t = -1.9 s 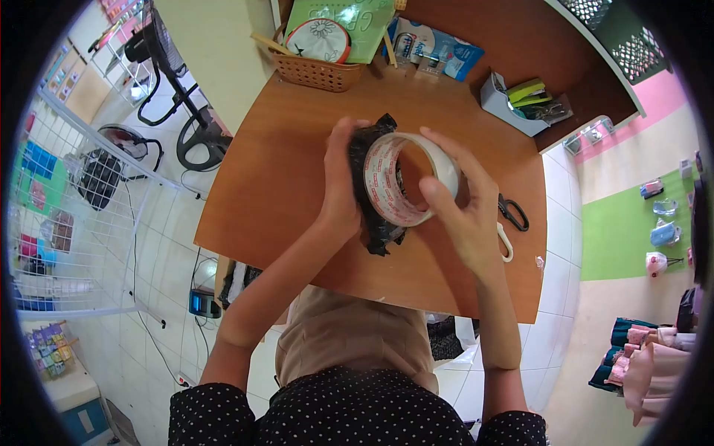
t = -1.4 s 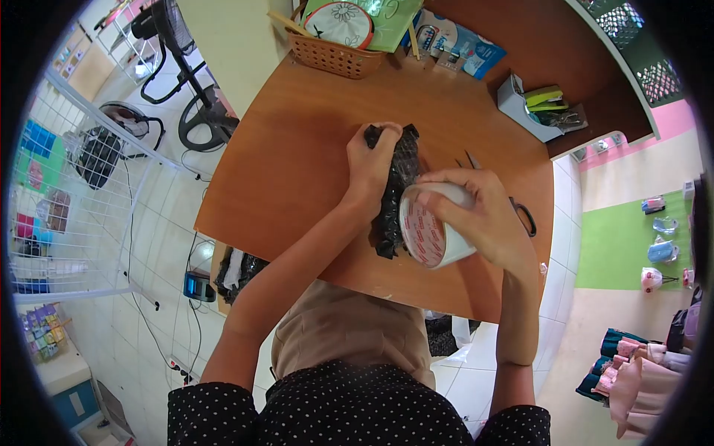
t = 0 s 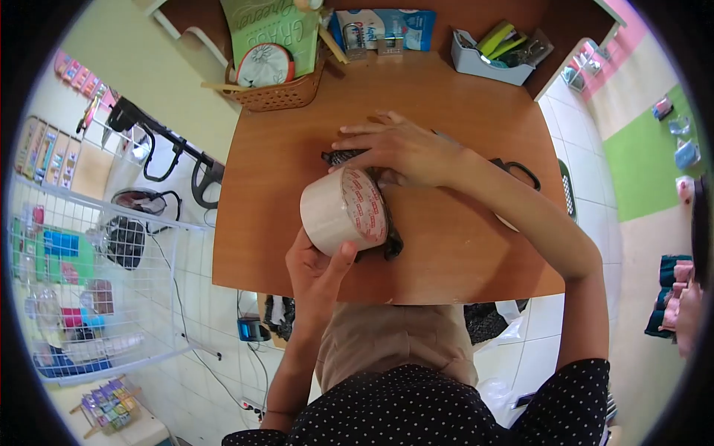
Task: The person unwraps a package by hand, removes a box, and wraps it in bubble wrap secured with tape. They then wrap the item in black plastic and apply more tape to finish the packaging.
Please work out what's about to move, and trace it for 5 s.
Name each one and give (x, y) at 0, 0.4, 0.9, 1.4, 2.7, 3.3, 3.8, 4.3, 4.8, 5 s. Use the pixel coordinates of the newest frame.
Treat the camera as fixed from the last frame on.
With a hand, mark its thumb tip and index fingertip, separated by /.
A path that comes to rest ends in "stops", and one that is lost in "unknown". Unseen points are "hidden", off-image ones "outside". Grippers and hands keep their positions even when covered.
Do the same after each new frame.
roll of clear packing tape: (344, 211) (343, 236) (301, 233) (277, 245) (277, 246) (276, 246) (278, 249) (268, 264) (265, 272) (238, 268)
black plastic-wrapped package: (368, 190) (384, 199) (359, 219) (345, 220) (351, 218) (351, 218) (351, 218) (351, 218) (336, 222) (322, 216)
black and white scissors: (496, 168) (496, 168) (496, 168) (496, 168) (390, 302) (378, 296) (361, 273) (500, 185) (477, 183) (477, 183)
left hand: (352, 238)/(340, 211) (337, 277)/(322, 248) (277, 227)/(265, 243) (267, 223)/(247, 251) (266, 226)/(255, 248) (264, 226)/(254, 248) (268, 234)/(254, 256) (239, 265)/(239, 273) (239, 276)/(236, 282) (187, 284)/(198, 262)
right hand: (385, 174)/(343, 169) (411, 214)/(385, 185) (391, 226)/(367, 199) (389, 221)/(360, 189) (450, 339)/(419, 356) (426, 322)/(412, 341) (397, 304)/(398, 325) (492, 226)/(516, 223) (310, 256)/(314, 237) (314, 235)/(315, 217)

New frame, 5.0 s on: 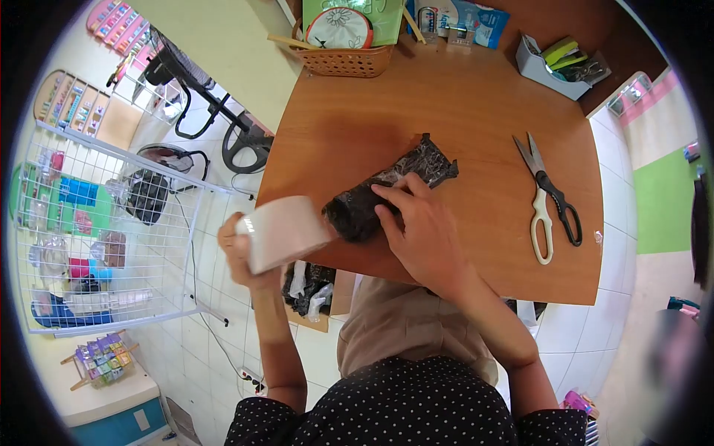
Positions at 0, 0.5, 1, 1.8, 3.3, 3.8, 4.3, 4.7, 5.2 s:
roll of clear packing tape: (283, 232) (303, 241) (318, 205) (344, 238) (380, 150) outside outside outside hidden
black plastic-wrapped package: (388, 190) (405, 169) (405, 169) (405, 169) (405, 169) (405, 169) (405, 169) (378, 182) (374, 202)
left hand: (224, 242)/(238, 221) (248, 270)/(252, 231) (269, 253)/(269, 239) (338, 331)/(295, 280) (401, 175)/(389, 167) outside outside (381, 189)/(352, 155) (323, 236)/(333, 191)
right hand: (380, 207)/(382, 189) (344, 211)/(345, 200) (347, 184)/(345, 159) (369, 202)/(361, 181) (452, 84)/(446, 71) unknown

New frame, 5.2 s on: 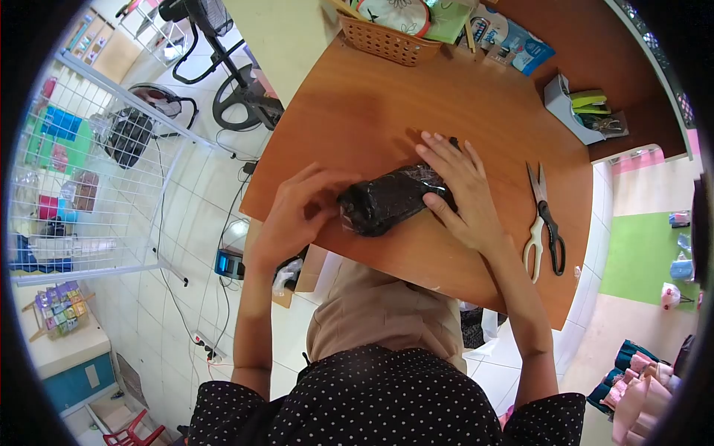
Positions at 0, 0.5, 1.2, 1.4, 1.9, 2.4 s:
black plastic-wrapped package: (399, 195) (449, 197) (474, 193) (471, 193) (471, 200) (471, 199)
left hand: (328, 217)/(351, 171) (388, 226)/(402, 218) (460, 233)/(457, 222) (459, 241)/(457, 231) (447, 239)/(442, 232) (448, 229)/(442, 227)
right hand: (424, 197)/(419, 148) (420, 259)/(424, 234) (471, 237)/(478, 230) (464, 244)/(472, 236) (459, 255)/(474, 243) (464, 242)/(472, 240)

